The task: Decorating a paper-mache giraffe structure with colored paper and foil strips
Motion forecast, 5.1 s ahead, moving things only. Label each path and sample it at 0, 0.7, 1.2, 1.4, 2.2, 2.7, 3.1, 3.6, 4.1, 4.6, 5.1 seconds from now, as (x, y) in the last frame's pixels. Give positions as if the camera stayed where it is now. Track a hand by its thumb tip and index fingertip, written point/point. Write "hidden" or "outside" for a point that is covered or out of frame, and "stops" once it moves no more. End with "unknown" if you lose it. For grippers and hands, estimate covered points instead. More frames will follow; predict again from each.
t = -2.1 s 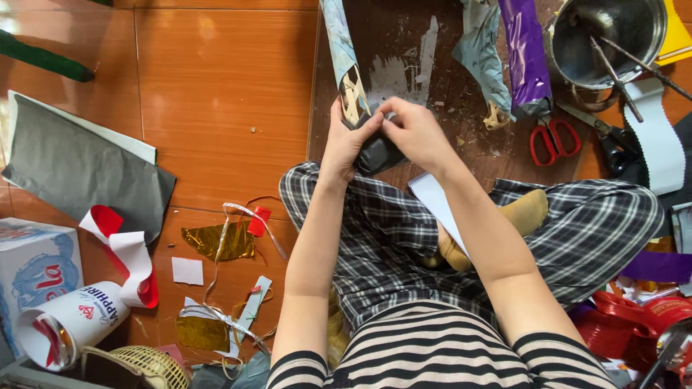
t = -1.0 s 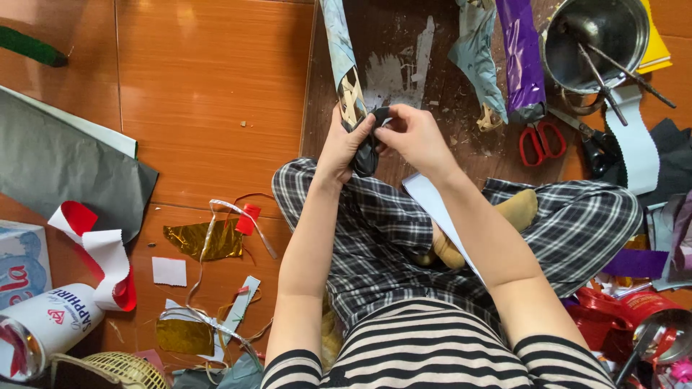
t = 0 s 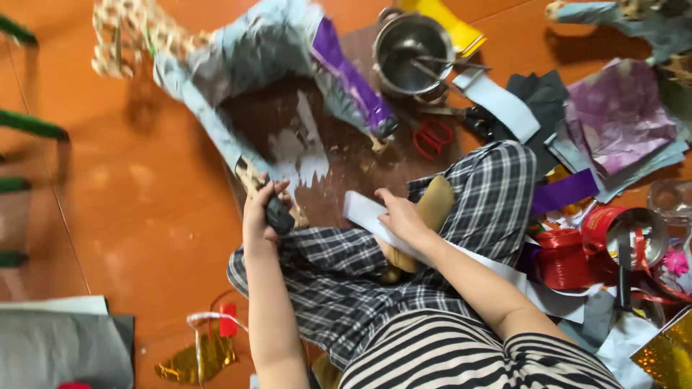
paper-mache giraffe frame: (254, 59) (243, 64) (259, 65) (267, 54) (326, 106) (332, 113) (332, 113) (332, 105) (313, 81) (324, 92) (328, 87)
black paper piece: (278, 214) (282, 219) (291, 223) (292, 209) (305, 224) (315, 234) (315, 234) (312, 237) (309, 241) (307, 245) hidden
purple foil strip with white back: (432, 243) (439, 116) (444, 132) (445, 136) (377, 220) (379, 216) (382, 216) (378, 211) (303, 224) (242, 226) (338, 163)
left hand: (271, 184)/(264, 176) (273, 189)/(265, 178) (281, 190)/(275, 187) (277, 175)/(274, 175) (281, 215)/(289, 218) (278, 216)/(286, 224) (295, 215)/(281, 206) (317, 210)/(288, 199) (320, 219)/(293, 207) (223, 212)/(181, 213) (307, 192)/(269, 179)
right hand: (380, 220)/(377, 195) (407, 60)/(407, 57) (371, 75)/(370, 75) (410, 78)/(398, 71) (312, 229)/(286, 218) (329, 209)/(329, 208) (321, 209)/(323, 204) (327, 212)/(331, 233) (283, 207)/(290, 211) (280, 206)/(288, 192) (313, 189)/(318, 206)

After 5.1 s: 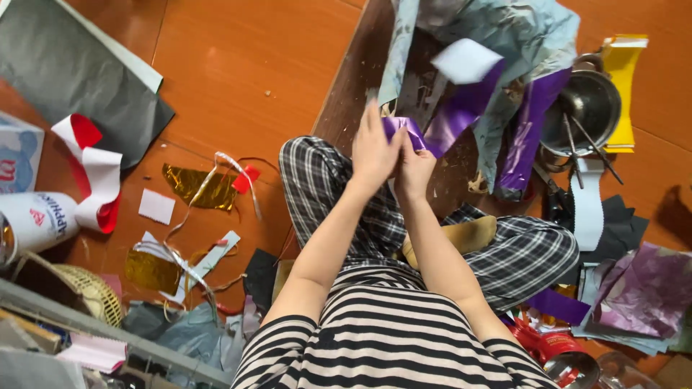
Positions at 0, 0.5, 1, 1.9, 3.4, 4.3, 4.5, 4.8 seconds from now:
paper-mache giraffe frame: (487, 32) (486, 41) (505, 41) (497, 41) (496, 30) (516, 32) (519, 30) (504, 31)
black paper piece: hidden hidden hidden (378, 188) (365, 192) (377, 205) (378, 203) (370, 198)
purple foil strip with white back: (454, 117) (426, 138) (438, 118) (413, 111) (400, 99) (392, 85) (393, 152) (408, 90)
left hand: (403, 131)/(374, 99) (392, 152)/(371, 125) (418, 173)/(391, 110) (411, 133)/(383, 106) (408, 111)/(385, 89) (390, 48)/(364, 4) (442, 75)/outside (424, 83)/(400, 67)
right hand: (406, 132)/(401, 151) (410, 154)/(399, 168) (397, 112)/(395, 121) (409, 121)/(409, 142) (416, 106)/(411, 116) (396, 86)/(432, 58) (413, 80)/(405, 81) (421, 79)/(421, 99)

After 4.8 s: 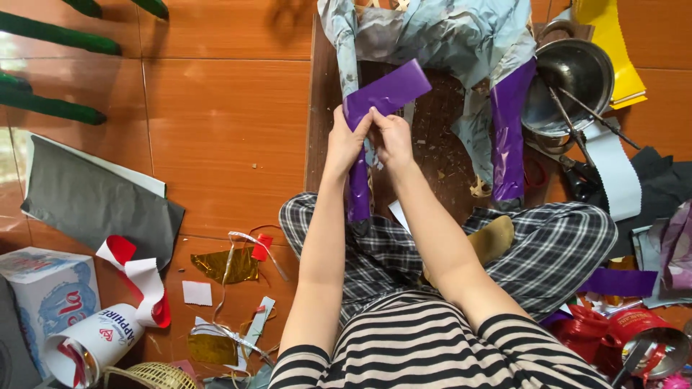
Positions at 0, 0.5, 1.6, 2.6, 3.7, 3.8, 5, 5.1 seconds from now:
paper-mache giraffe frame: (432, 41) (429, 34) (370, 38) (396, 42) (404, 33) (404, 32) (396, 44) (391, 42)
purple foil strip with white back: (365, 119) (356, 161) (337, 167) (352, 153) (350, 147) (350, 145) (350, 159) (351, 157)
wooden glue stick: (569, 125) (569, 125) (536, 68) (409, 128) (560, 110) (536, 75) stops
left hand: (374, 110)/(351, 102) (368, 131)/(331, 92) (308, 99)/(300, 83) (310, 91)/(312, 76) (291, 86)/(329, 67) (292, 84)/(332, 65) (355, 128)/(324, 109) (350, 123)/(323, 110)
right hand: (374, 105)/(380, 123) (340, 80)/(336, 85) (532, 86)/(535, 88) (424, 144)/(408, 121) (560, 118)/(568, 101) (480, 101)/(476, 93) (342, 93)/(315, 104) (345, 113)/(343, 125)

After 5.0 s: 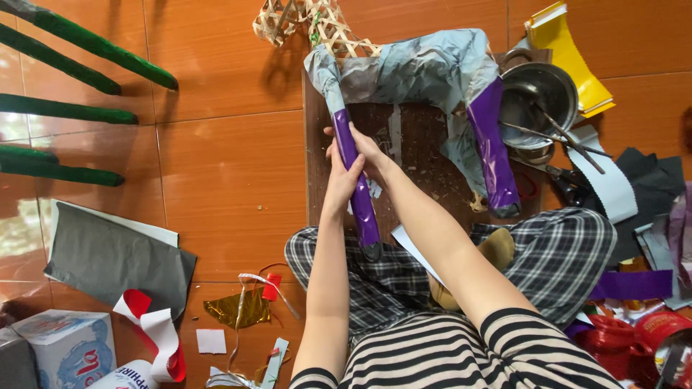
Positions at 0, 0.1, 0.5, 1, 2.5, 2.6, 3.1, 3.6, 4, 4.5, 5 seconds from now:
paper-mache giraffe frame: (402, 73) (397, 71) (374, 47) (285, 106) (308, 129) stops
black paper piece: (372, 251) (374, 247) (352, 204) hidden (360, 167) (360, 167) (360, 167) (360, 167) hidden hidden hidden
purple foil strip with white back: (357, 182) (358, 180) (334, 131) (363, 159) (351, 140) (351, 140) (351, 140) (351, 140) (351, 140) (351, 140) hidden
black paper piece: hidden hidden hidden hidden (325, 300) (326, 304) (319, 227) (357, 223) (377, 208) (404, 211) (386, 199)
left hand: (363, 152)/(333, 134) (357, 147)/(331, 134) (352, 187)/(339, 181) (308, 236)/(304, 199) (319, 297)/(301, 293) (317, 298)/(312, 300) (310, 224)/(300, 218) (326, 225)/(331, 221) (379, 233)/(363, 214) (386, 206)/(397, 210) (358, 189)/(377, 185)
right hand: (350, 119)/(323, 129) (353, 137)/(350, 148) (332, 189)/(345, 155) (437, 209)/(437, 181) (555, 117)/(557, 118) (550, 116)/(552, 116) (360, 230)/(346, 215) (384, 197)/(380, 198) (407, 178)/(403, 182) (423, 179)/(422, 181) (410, 239)/(390, 218)

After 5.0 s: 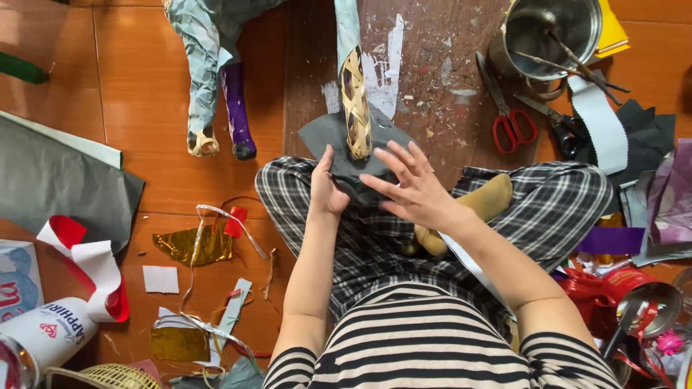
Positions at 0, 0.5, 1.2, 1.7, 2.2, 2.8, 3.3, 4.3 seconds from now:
paper-mache giraffe frame: (259, 27) outside (266, 7) (263, 9) (265, 8) (270, 5) (271, 0) (255, 3)
purple foil strip with white back: (463, 255) (463, 255) (463, 255) (463, 255) (463, 255) (463, 255) (463, 255) (447, 214)
black paper piece: (357, 155) (347, 133) (354, 128) (373, 135) (380, 140) (374, 134) (365, 139) (349, 137)
left hand: (326, 141)/(348, 139) (372, 161)/(375, 160) (363, 115)/(315, 99) (395, 110)/(345, 79) (378, 112)/(351, 87) (375, 110)/(360, 99) (379, 121)/(362, 100) (355, 95)/(356, 92)
right hand: (380, 200)/(361, 176) (387, 139)/(384, 139) (362, 125)/(365, 119) (377, 130)/(376, 111) (411, 180)/(422, 121) (369, 129)/(378, 117) (365, 127)/(373, 116) (408, 183)/(416, 154)

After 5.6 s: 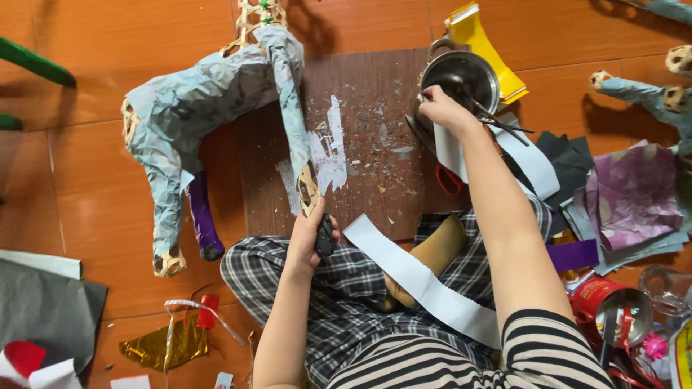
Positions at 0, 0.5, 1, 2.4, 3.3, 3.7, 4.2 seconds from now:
paper-mache giraffe frame: (211, 97) (228, 106) (256, 123) (256, 114) (257, 106) (261, 103) (251, 94)
purple foil strip with white back: (470, 168) (439, 231) (400, 227) (412, 213) (280, 196) (399, 183) (393, 171)
black paper piece: (324, 236) (323, 214) (337, 233) hidden (336, 255) hidden hidden
left hand: (320, 198)/(321, 201) (311, 175)/(325, 192) (313, 206)/(315, 211) (359, 214)/(323, 187) (289, 141)/(245, 131) (352, 197)/(323, 171) (352, 213)/(323, 191)
right hand: (418, 110)/(422, 95) (378, 179)/(359, 168) (344, 232)/(327, 211) (370, 213)/(361, 198) (328, 215)/(356, 170) (364, 194)/(369, 210) (346, 192)/(340, 182)

